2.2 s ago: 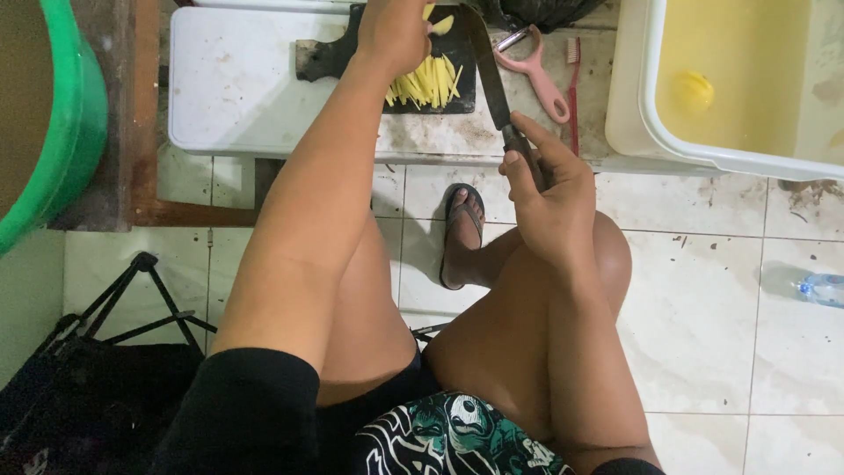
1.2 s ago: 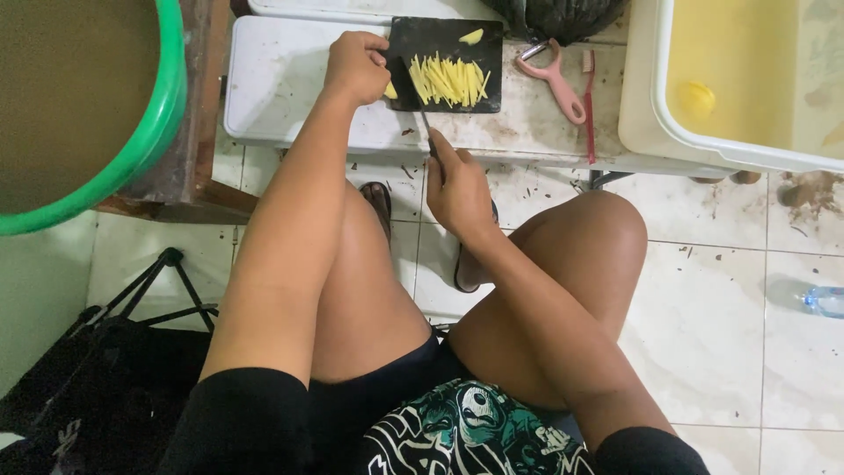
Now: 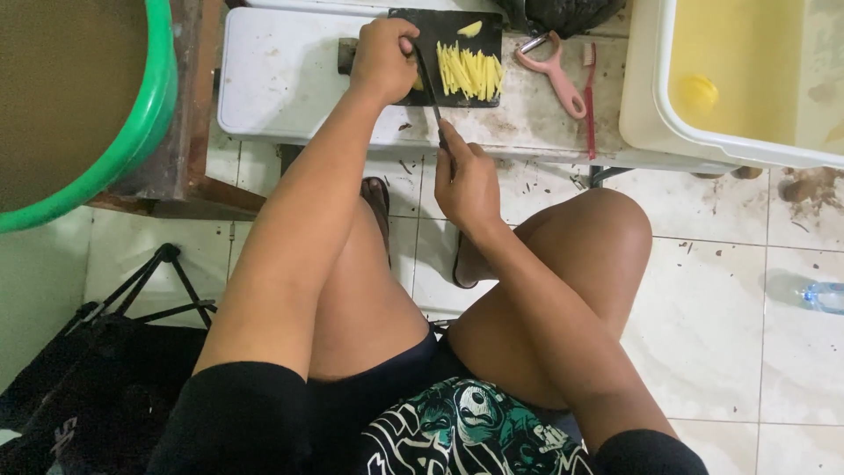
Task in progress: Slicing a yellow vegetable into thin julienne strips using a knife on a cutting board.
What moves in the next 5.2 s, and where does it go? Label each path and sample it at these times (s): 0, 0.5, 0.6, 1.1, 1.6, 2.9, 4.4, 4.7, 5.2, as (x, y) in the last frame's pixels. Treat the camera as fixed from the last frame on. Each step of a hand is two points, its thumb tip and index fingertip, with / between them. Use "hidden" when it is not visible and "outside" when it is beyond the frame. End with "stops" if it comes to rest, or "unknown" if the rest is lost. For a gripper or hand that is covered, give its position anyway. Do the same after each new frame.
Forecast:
left hand: (410, 58)/(416, 33) (401, 73)/(393, 89) (398, 76)/(391, 83) (399, 71)/(391, 85) (397, 71)/(390, 85) (397, 72)/(393, 77) (394, 74)/(393, 83) stops

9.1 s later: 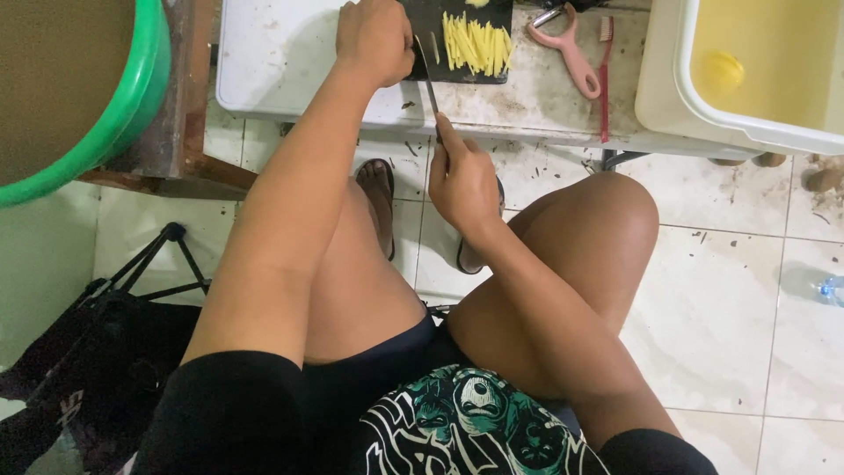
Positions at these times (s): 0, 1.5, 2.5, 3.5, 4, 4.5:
dark-bladed kitchen knife: (434, 103) (454, 96) (551, 52) (523, 109) (481, 180) (479, 170)
yellow vegetable wedge: (477, 3) (477, 3) outside hidden hidden (409, 33)
left hand: (405, 45)/(402, 55) (455, 58)/(426, 59) (484, 6)/outside (406, 13)/(407, 28) (446, 79)/(445, 84) (436, 90)/(451, 99)
right hand: (443, 149)/(441, 113) (460, 143)/(457, 105) (565, 86)/(559, 61) (544, 149)/(540, 140) (496, 213)/(493, 202) (494, 204)/(493, 191)

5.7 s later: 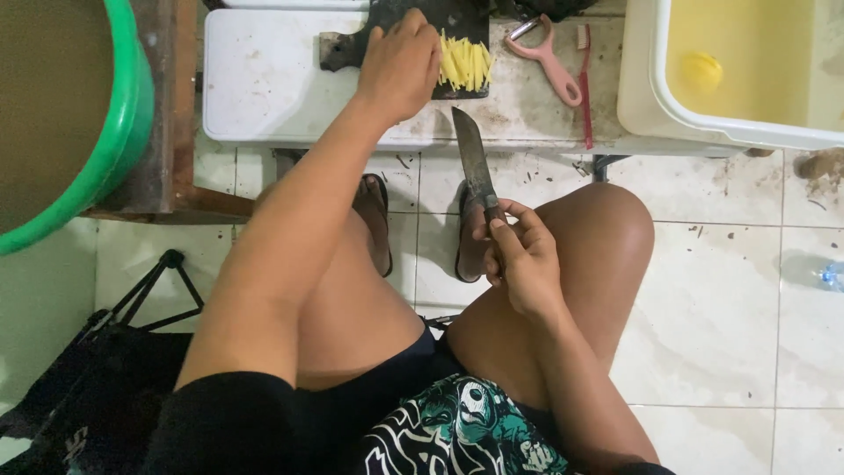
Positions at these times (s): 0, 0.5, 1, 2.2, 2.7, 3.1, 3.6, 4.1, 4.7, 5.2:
dark-bladed kitchen knife: (483, 186) (475, 175) (420, 107) (437, 114) (422, 121) (407, 122) (403, 120) (400, 117) (409, 124) (402, 124)
yellow vegetable wedge: (387, 57) (387, 58) (387, 59) (388, 67) (387, 74) (371, 70) hidden hidden hidden hidden
left hand: (437, 50)/(430, 54) (383, 46)/(390, 43) (401, 63)/(379, 60) (376, 56)/(392, 74) (380, 66)/(387, 53) (375, 67)/(365, 86) (384, 69)/(364, 76) (376, 70)/(362, 77) (383, 67)/(364, 81) (375, 70)/(360, 72)
right hand: (496, 221)/(495, 208) (489, 211)/(488, 197) (428, 144)/(432, 116) (445, 150)/(450, 124) (431, 159)/(436, 130) (414, 165)/(419, 127) (409, 167)/(414, 128) (405, 164)/(408, 124) (416, 175)/(419, 136) (406, 171)/(409, 132)

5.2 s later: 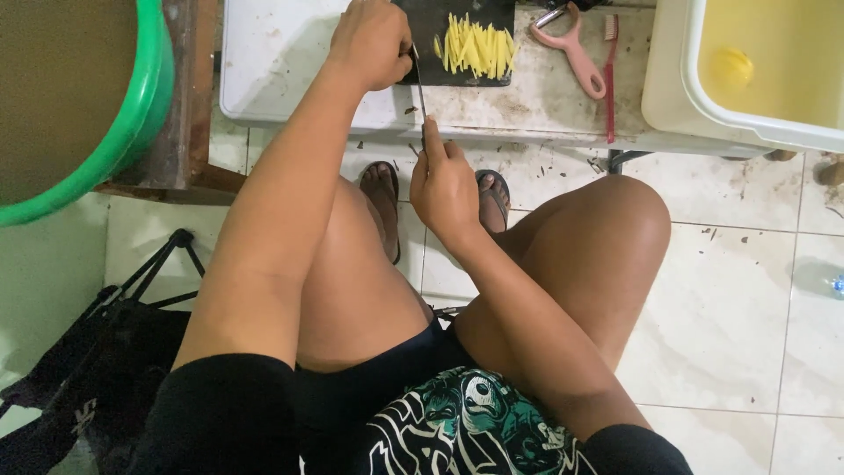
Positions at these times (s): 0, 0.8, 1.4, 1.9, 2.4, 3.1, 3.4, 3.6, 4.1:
dark-bladed kitchen knife: (423, 108) (422, 110) (432, 112) (419, 108) (429, 113) (437, 126) (455, 134) (438, 121) (457, 119)
left hand: (397, 53)/(383, 53) (400, 50)/(381, 53) (392, 46)/(383, 59) (381, 53)/(372, 55) (413, 63)/(394, 63) (413, 82)/(399, 78) (396, 53)/(402, 41) (381, 48)/(391, 28) (378, 56)/outside
right hand: (425, 156)/(430, 117) (423, 161)/(430, 121) (434, 161)/(440, 122) (423, 159)/(427, 122) (434, 162)/(438, 122) (445, 174)/(447, 136) (463, 184)/(467, 144) (450, 169)/(448, 131) (467, 161)/(469, 125)

